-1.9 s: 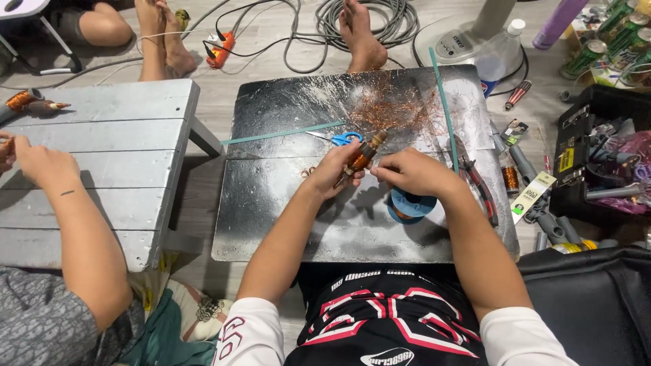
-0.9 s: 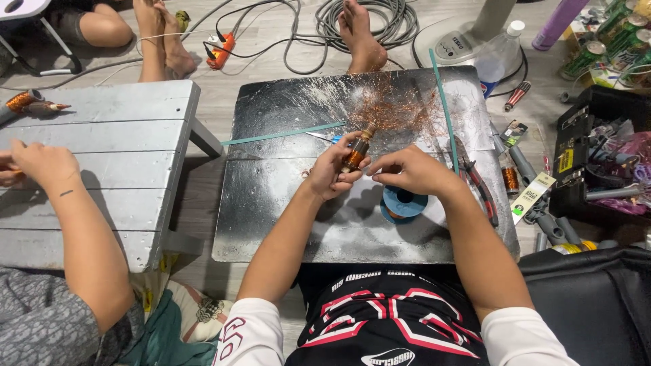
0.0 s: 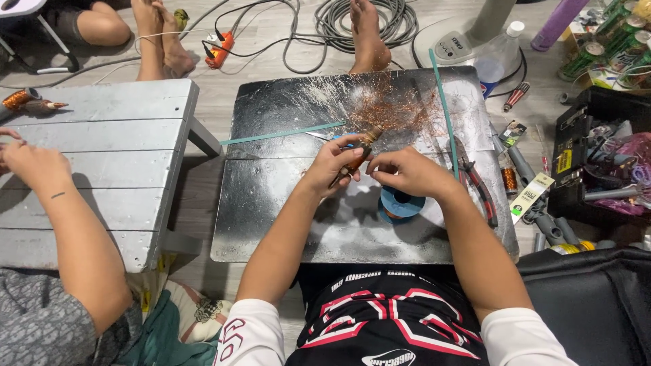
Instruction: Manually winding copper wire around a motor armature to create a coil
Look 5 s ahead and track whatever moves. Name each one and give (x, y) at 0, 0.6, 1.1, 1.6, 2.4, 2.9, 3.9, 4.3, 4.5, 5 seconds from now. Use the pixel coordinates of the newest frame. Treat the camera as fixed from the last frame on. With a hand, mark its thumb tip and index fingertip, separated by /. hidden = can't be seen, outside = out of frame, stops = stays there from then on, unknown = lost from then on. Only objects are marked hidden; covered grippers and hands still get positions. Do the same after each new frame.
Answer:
left hand: (361, 149)/(361, 138) (353, 138)/(361, 137) (356, 143)/(360, 145) (357, 145)/(359, 152) (356, 142)/(360, 150) (366, 164)/(365, 157) (362, 160)/(359, 154) (358, 148)/(362, 149) (356, 147)/(360, 150) (356, 142)/(354, 144)
right hand: (378, 176)/(368, 172) (374, 176)/(377, 185) (370, 177)/(377, 183) (369, 176)/(376, 175) (367, 177)/(378, 177) (368, 177)/(384, 185) (370, 175)/(383, 181) (371, 173)/(384, 189) (371, 172)/(385, 190) (371, 170)/(393, 184)

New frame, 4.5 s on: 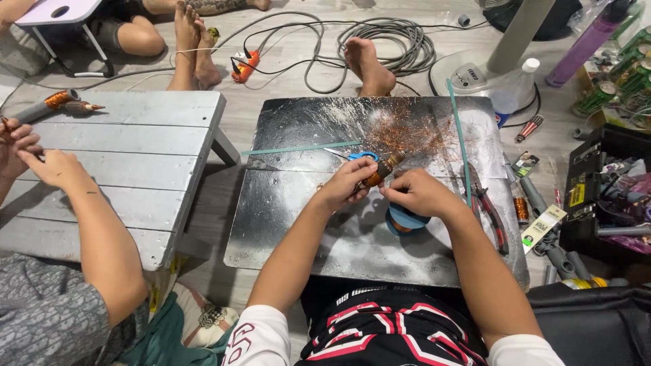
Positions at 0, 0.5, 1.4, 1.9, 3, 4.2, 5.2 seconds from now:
left hand: (374, 165)/(377, 168) (374, 160)/(371, 162) (377, 171)/(372, 166) (373, 161)/(386, 166) (383, 176)/(389, 172) (378, 169)/(385, 160) (386, 179)/(378, 169)
right hand: (387, 189)/(400, 207) (388, 187)/(408, 203) (389, 187)/(396, 198) (388, 191)/(400, 199) (390, 192)/(401, 195) (394, 184)/(388, 181) (385, 189)/(400, 191)

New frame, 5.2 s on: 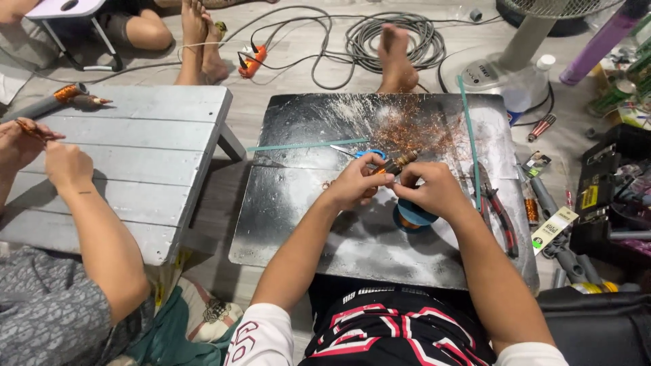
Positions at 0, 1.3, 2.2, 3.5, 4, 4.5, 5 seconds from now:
copper-wound motor armature: (392, 168) (382, 178) (371, 166) (376, 167) (377, 174) (384, 180) (386, 179)
left hand: (391, 177)/(383, 166) (385, 171)/(378, 179) (367, 150)/(368, 164) (372, 164)/(377, 151) (373, 162)/(376, 164) (380, 168)/(383, 176) (378, 163)/(382, 174)
right hand: (390, 187)/(406, 189) (386, 191)/(392, 164) (386, 198)/(383, 191) (387, 185)/(385, 178) (383, 192)/(390, 193) (385, 193)/(389, 163) (389, 190)/(396, 176)

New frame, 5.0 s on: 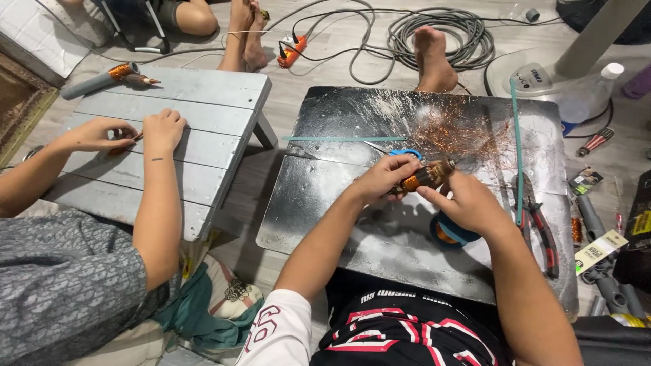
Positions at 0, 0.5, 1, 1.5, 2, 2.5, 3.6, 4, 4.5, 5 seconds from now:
copper-wound motor armature: (421, 178) (428, 182) (416, 186) (406, 175) (410, 173) (412, 175) (414, 169) (410, 172) stops
left hand: (415, 161)/(418, 172) (417, 190)/(416, 183) (410, 174)/(420, 181) (407, 162)/(414, 166) (408, 169)/(413, 170) (407, 161)/(416, 165) (412, 167)/(409, 164) (410, 159)/(407, 168) (408, 155)/(411, 174) (408, 161)/(412, 174)
right hand: (424, 190)/(431, 176) (419, 197)/(430, 205) (424, 202)/(429, 208) (423, 200)/(422, 205) (424, 198)/(427, 206) (423, 196)/(424, 196) (415, 196)/(422, 200) (420, 189)/(436, 201) (420, 189)/(422, 176) (426, 188)/(421, 179)

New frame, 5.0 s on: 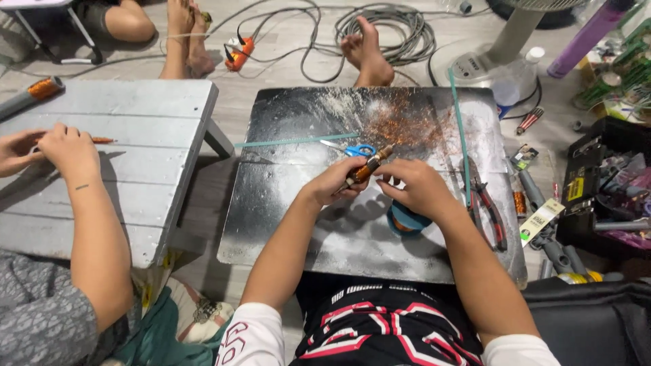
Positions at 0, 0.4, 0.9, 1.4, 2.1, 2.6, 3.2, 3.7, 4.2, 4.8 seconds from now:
right hand: (382, 183)/(377, 174) (382, 183)/(376, 174) (380, 185)/(371, 156) (384, 181)/(375, 152) (377, 184)/(367, 157) (377, 190)/(367, 166) (377, 188)/(366, 168) (377, 188)/(366, 166) stops

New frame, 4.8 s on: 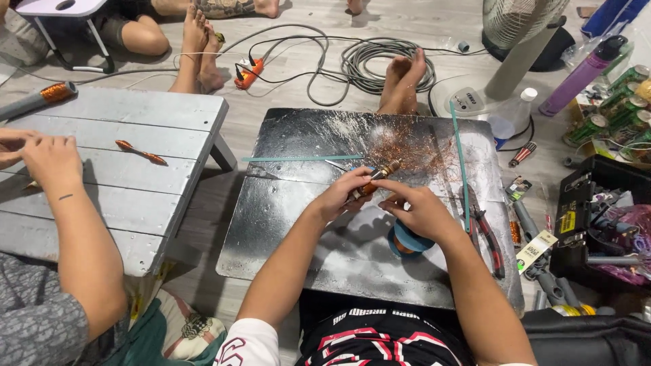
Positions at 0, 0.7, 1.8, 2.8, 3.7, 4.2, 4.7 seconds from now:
copper-wound motor armature: (372, 183) (370, 183) (371, 183) (373, 187) (378, 194) stops
left hand: (370, 176)/(378, 179) (366, 175)/(376, 173) (371, 177)/(374, 180) (374, 182)/(375, 185) (384, 202)/(379, 188) (385, 204)/(387, 192) (378, 188)/(381, 184)
right hand: (384, 207)/(373, 181) (382, 208)/(374, 184) (383, 211)/(390, 201) (383, 207)/(379, 203) (382, 207)/(390, 214) (383, 211)/(393, 217) (379, 212)/(387, 212)

